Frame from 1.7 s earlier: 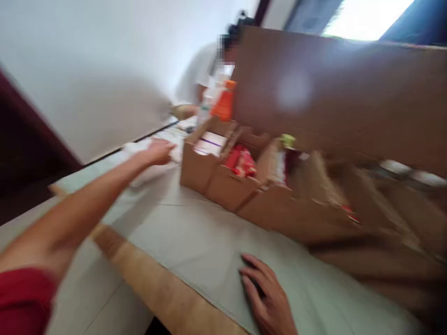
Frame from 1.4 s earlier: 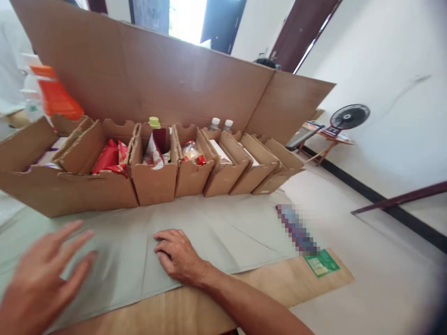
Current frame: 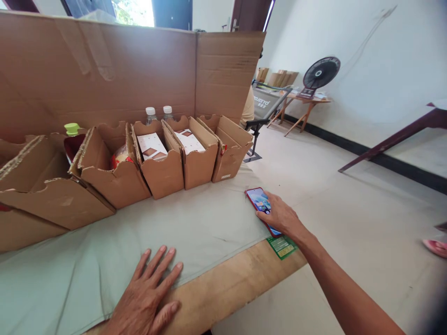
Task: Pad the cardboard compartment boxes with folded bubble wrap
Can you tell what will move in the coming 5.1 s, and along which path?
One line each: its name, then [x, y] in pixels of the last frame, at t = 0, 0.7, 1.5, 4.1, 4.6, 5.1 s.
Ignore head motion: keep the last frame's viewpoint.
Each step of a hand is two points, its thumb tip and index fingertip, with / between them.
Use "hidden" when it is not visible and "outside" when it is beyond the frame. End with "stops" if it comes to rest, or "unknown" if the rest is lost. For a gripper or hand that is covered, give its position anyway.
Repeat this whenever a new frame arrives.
cardboard box with red snack packets: [226, 146] [230, 151] [178, 182] stops
bubble wrap strip: hidden hidden hidden outside [93, 281] [119, 281]
left hand: [176, 300]/[183, 265] [176, 301]/[183, 264] [148, 302]/[151, 279] outside outside [54, 314]/[68, 314]
right hand: [259, 210]/[260, 193] [239, 158]/[234, 162] [218, 158]/[206, 150] [62, 296]/[73, 294] [106, 269]/[100, 268] [146, 253]/[146, 244]

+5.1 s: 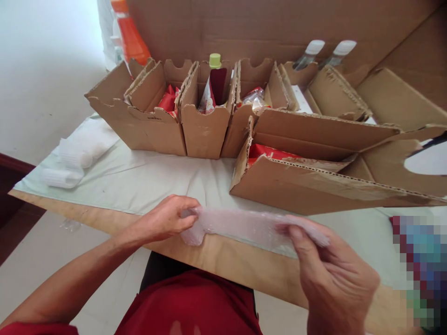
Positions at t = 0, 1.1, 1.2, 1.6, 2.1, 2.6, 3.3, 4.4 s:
bubble wrap strip: [248, 229] [240, 232] [237, 228] [233, 236] [211, 219] [204, 214] [203, 214] [195, 218]
left hand: [194, 216]/[199, 221] [201, 218]/[207, 217] [196, 212]/[202, 207] [185, 217]/[187, 219] [195, 179]/[200, 159] [184, 237]/[196, 229] [188, 244]/[196, 228] [177, 230]/[176, 211]
right hand: [289, 226]/[285, 217] [297, 259]/[287, 242] [307, 254]/[298, 241] [276, 244]/[276, 244] [231, 254]/[231, 230] [232, 256]/[223, 239] [211, 235]/[202, 232] [211, 222]/[203, 217]

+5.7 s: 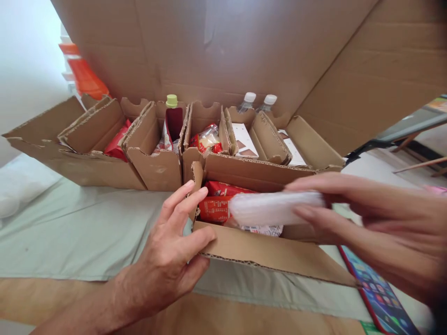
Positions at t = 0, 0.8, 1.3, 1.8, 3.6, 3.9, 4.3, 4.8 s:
cardboard box with red snack packets: [269, 219] [270, 217] [260, 199] [197, 259] [342, 303] [405, 310] [393, 225] [362, 175]
bubble wrap strip: [272, 207] hidden hidden [149, 272] [149, 272] [149, 272] [149, 272] hidden
left hand: [191, 240]/[210, 242] [194, 237]/[210, 239] [195, 234]/[179, 192] [133, 294]/[132, 294] [260, 301]/[266, 258] [287, 301]/[295, 257] [255, 307]/[272, 280] [263, 324]/[270, 291]
right hand: [285, 199]/[276, 193] [208, 213]/[203, 220] [327, 254]/[333, 224] [245, 298]/[251, 313] outside/[333, 293] [309, 321]/[304, 305] [343, 252]/[342, 235] [333, 200]/[331, 191]

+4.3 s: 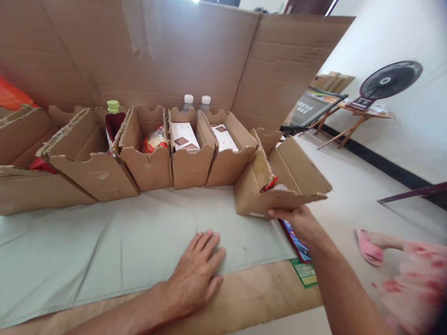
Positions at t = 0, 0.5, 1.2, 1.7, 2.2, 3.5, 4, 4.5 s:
cardboard box with red snack packets: [279, 179] [263, 149] [205, 155] stops
cardboard box with white carton: [229, 147] [229, 147] [227, 147] [241, 188] [262, 248] [185, 178] stops
left hand: [213, 277]/[225, 249] [219, 288]/[224, 259] [210, 280]/[218, 258] [182, 243]/[181, 208] [187, 255]/[192, 222] [31, 283]/[51, 252] outside outside
right hand: [267, 210]/[267, 198] [260, 173]/[259, 167] [233, 160]/[230, 158] unknown

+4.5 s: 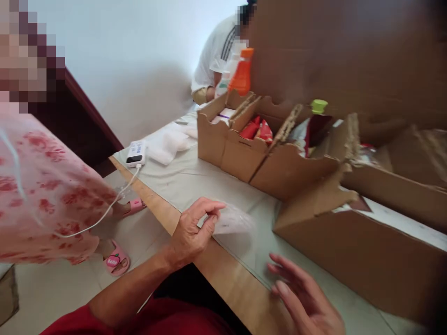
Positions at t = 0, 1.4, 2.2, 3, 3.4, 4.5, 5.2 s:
bubble wrap strip: [230, 223] [295, 287] [298, 291] [306, 295] [290, 286] [290, 302] [245, 281]
left hand: [215, 215]/[227, 208] [264, 263]/[260, 254] [229, 228]/[232, 216] [253, 231]/[253, 227] [225, 235]/[220, 226] [224, 209]/[225, 203] [260, 196]/[266, 188]
right hand: [277, 281]/[274, 260] outside/[364, 324] outside outside outside outside unknown

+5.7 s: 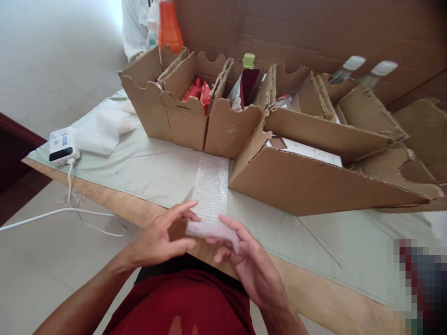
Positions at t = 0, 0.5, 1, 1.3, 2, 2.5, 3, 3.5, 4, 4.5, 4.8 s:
cardboard box with white carton: [325, 169] [325, 169] [325, 169] [325, 169] [325, 169] [325, 169] [328, 169] [329, 169] [328, 170] [305, 172] [281, 209]
bubble wrap strip: [211, 203] [209, 195] [207, 203] [207, 203] [208, 195] [224, 239] outside [392, 171] [365, 178] stops
left hand: [190, 237]/[197, 204] [193, 208]/[195, 183] [189, 219]/[196, 206] [192, 230]/[200, 217] [184, 212]/[187, 204] [216, 238]/[219, 202] [279, 168]/[307, 152] [278, 167]/[299, 160] [276, 168]/[304, 155] [262, 179]/[260, 153] [226, 213]/[224, 193]
right hand: [245, 235]/[218, 217] [217, 231]/[208, 222] [225, 230]/[219, 219] [217, 230]/[208, 225] [218, 208]/[210, 200] [230, 244]/[229, 214] outside [421, 173]/outside [388, 163]/[405, 179] [343, 205]/[340, 202] [330, 251]/[329, 231]

